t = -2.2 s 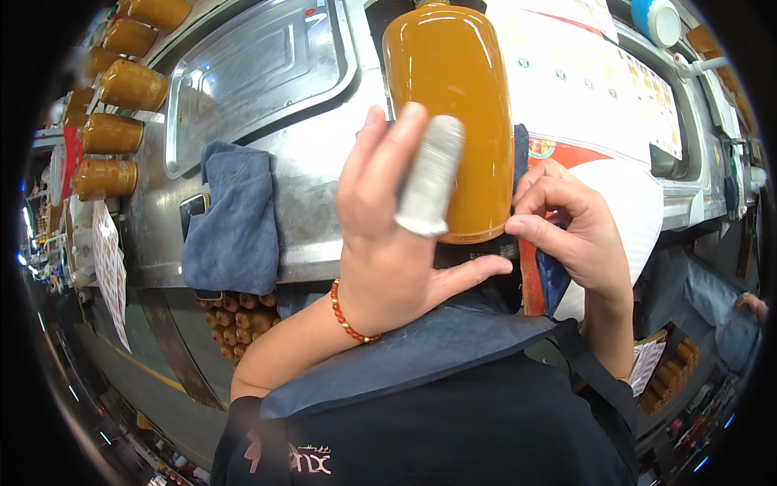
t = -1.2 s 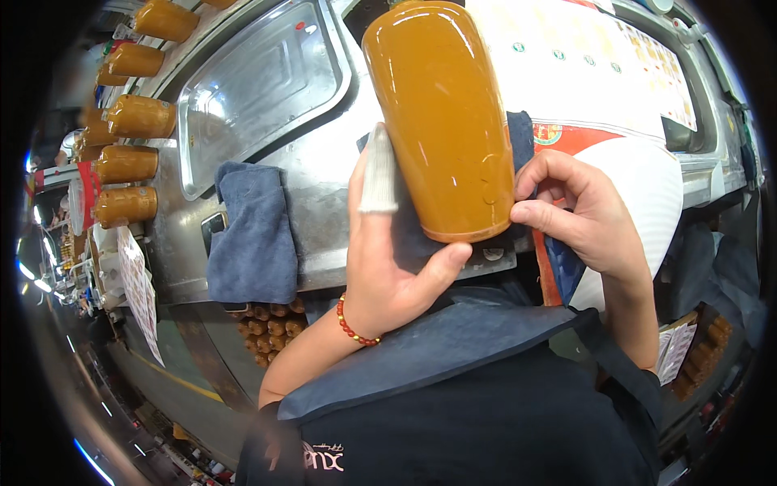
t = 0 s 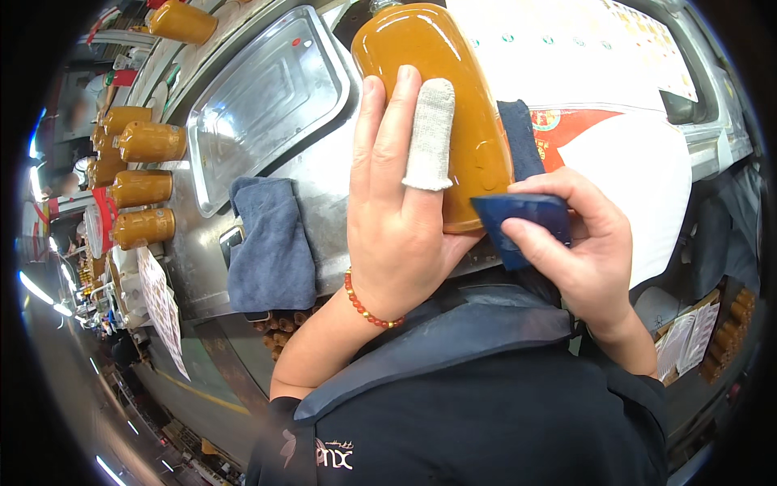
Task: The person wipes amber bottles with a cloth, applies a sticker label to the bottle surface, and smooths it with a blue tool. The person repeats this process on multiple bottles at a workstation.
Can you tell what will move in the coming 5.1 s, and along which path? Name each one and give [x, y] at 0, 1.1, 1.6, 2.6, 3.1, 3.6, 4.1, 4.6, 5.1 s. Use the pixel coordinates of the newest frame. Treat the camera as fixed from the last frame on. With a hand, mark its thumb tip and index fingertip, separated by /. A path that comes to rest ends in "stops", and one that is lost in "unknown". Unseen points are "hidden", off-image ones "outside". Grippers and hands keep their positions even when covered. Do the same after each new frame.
amber ceramic bottle: [456, 119] [445, 116] [451, 115] [434, 102] [439, 120] [441, 99] [441, 110] [434, 116] [435, 115]
blue plastic scraper: [522, 222] [567, 202] [559, 201] [565, 213] [538, 225] [535, 219] [539, 226] [543, 216] [545, 214]
left hand: [498, 200]/[441, 86] [459, 244]/[390, 134] [461, 232]/[405, 141] [503, 246]/[418, 113] [488, 210]/[414, 103] [488, 210]/[428, 105] [482, 203]/[427, 101] [477, 205]/[404, 109] [489, 210]/[401, 106]
right hand: [512, 227]/[514, 194] [567, 194]/[564, 167] [560, 190]/[557, 164] [561, 209]/[567, 164] [527, 226]/[540, 188] [523, 217]/[531, 190] [526, 220]/[531, 194] [533, 215]/[537, 194] [538, 206]/[541, 191]

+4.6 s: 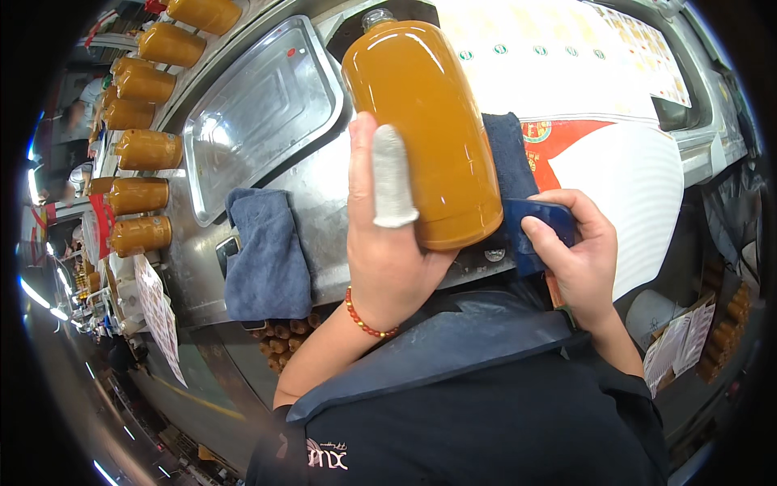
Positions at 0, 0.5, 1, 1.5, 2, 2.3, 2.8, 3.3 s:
amber ceramic bottle: [427, 131] [428, 132] [430, 131] [431, 129] [433, 132] [437, 117] [442, 108] [456, 127]
blue plastic scraper: [534, 228] [537, 226] [547, 230] [551, 229] [555, 224] [520, 248] [536, 224] [518, 224]
left hand: [469, 218]/[398, 127] [480, 223]/[394, 124] [458, 228]/[401, 143] [471, 224]/[399, 129] [481, 223]/[403, 125] [478, 217]/[423, 130] [472, 215]/[436, 126] [473, 215]/[432, 124]
right hand: [524, 227]/[528, 207] [530, 219]/[532, 204] [533, 225]/[537, 207] [541, 226]/[545, 205] [545, 218]/[552, 202] [519, 296]/[498, 280] [549, 282]/[521, 262] [531, 281]/[501, 265]

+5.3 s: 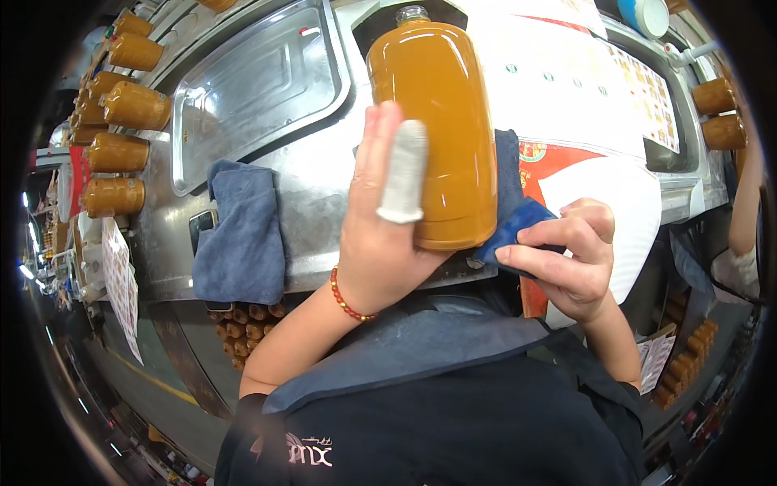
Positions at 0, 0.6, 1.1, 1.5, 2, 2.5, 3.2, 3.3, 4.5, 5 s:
amber ceramic bottle: [442, 134] [442, 132] [429, 133] [429, 126] [422, 121] [436, 124] [442, 133] [440, 133] [439, 122] [447, 122]
blue plastic scraper: [516, 233] [535, 238] [508, 243] [611, 200] [673, 136] [626, 73] [615, 44] [614, 44] [511, 170] [554, 164]
gold-lettered sticker label: hidden hidden hidden hidden hidden hidden [583, 14] [582, 13] [465, 114] [478, 119]
left hand: [473, 216]/[433, 118] [472, 221]/[419, 115] [444, 239]/[391, 160] [435, 261]/[451, 244] [477, 250]/[482, 237] [478, 248]/[489, 242] [472, 261]/[499, 241] [477, 257]/[503, 239] [426, 87]/[419, 82] [464, 130]/[420, 83]
right hand: [522, 267]/[506, 251] [528, 235]/[532, 218] [508, 240]/[513, 223] [628, 170]/[614, 154] [678, 97]/[662, 114] [599, 33]/[604, 51] [591, 23]/[609, 40] [592, 24]/[607, 39] [470, 111]/[481, 98] [500, 94]/[501, 54]

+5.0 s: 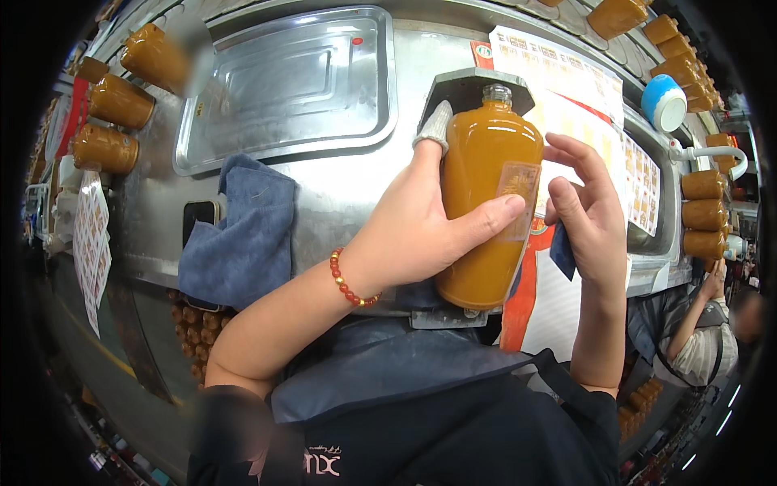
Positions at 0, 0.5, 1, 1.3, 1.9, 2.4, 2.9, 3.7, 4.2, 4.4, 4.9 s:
blue plastic scraper: [562, 252] [551, 272] [549, 275] [554, 266] [549, 268] [542, 273] [556, 250] [542, 274] [537, 265] stops
gold-lettered sticker label: [515, 200] [515, 200] [517, 195] [516, 198] [509, 198] [503, 205] [506, 203] [505, 204] [499, 204] stops
left hand: [505, 211]/[469, 146] [513, 196]/[470, 156] [507, 211]/[472, 144] [511, 201]/[468, 156] [501, 210]/[464, 166] [501, 219]/[464, 156] [509, 221]/[463, 151] [509, 201]/[453, 118] [502, 181]/[446, 112] [500, 179]/[447, 111] [497, 166]/[454, 110]
right hand: [538, 185]/[546, 144] [514, 214]/[529, 143] [513, 226]/[529, 144] [524, 214]/[528, 145] [514, 212]/[522, 144] [505, 228]/[518, 148] [556, 198]/[537, 159] [526, 227]/[529, 177] [497, 235]/[519, 155] [498, 236]/[518, 155] [512, 217]/[517, 156]

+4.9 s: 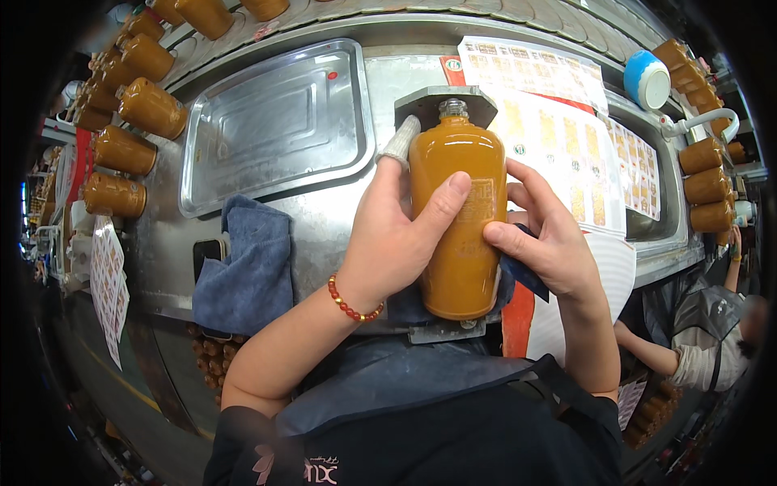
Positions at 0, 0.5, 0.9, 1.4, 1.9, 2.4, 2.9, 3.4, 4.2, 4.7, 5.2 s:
blue plastic scraper: [524, 270] [512, 289] [507, 289] [507, 288] [508, 289] [533, 159] [496, 270] [492, 253] [485, 224] [502, 187] [553, 180]
left hand: [462, 180]/[422, 130] [472, 233]/[418, 144] [471, 233]/[425, 143] [474, 233]/[432, 146] [468, 233]/[421, 147] [467, 349]/[423, 194] [468, 313]/[423, 191] [466, 309]/[427, 192] [465, 309]/[423, 191] [464, 308]/[419, 193] [467, 310]/[439, 208]
right hand: [488, 226]/[493, 164] [503, 292]/[515, 252] [497, 291]/[513, 253] [497, 290]/[513, 252] [496, 293]/[512, 252] [507, 186]/[501, 162] [514, 296]/[494, 279] [499, 283]/[473, 264] [512, 197]/[503, 171] [511, 178]/[508, 150] [532, 198]/[533, 174]

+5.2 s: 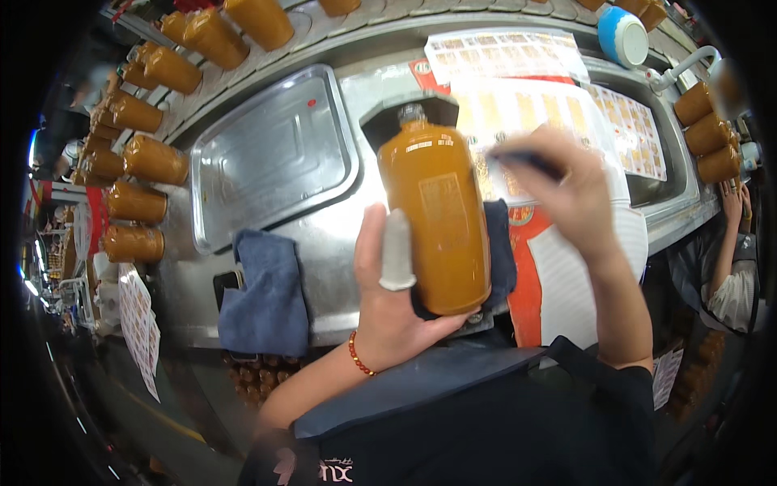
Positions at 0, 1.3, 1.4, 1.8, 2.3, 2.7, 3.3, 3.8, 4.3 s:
blue plastic scraper: [524, 160] [518, 308] [501, 308] [512, 303] [514, 308] [518, 301] [513, 296] [519, 305] [564, 251]
gold-lettered sticker label: [443, 210] hidden hidden hidden hidden hidden hidden [429, 196] hidden
left hand: [470, 304]/[410, 211] [471, 296]/[430, 218] [475, 293]/[451, 220] [461, 290]/[406, 215] [455, 294]/[404, 219] [472, 293]/[460, 239] [458, 300]/[406, 226] [456, 291]/[411, 219] [474, 319]/[449, 264]
right hand: [507, 182]/[503, 159] [500, 312]/[515, 295] [492, 312]/[508, 295] [499, 302]/[512, 290] [504, 306]/[516, 290] [506, 298]/[516, 284] [501, 293]/[509, 282] [505, 300]/[514, 285] [554, 242]/[558, 227]

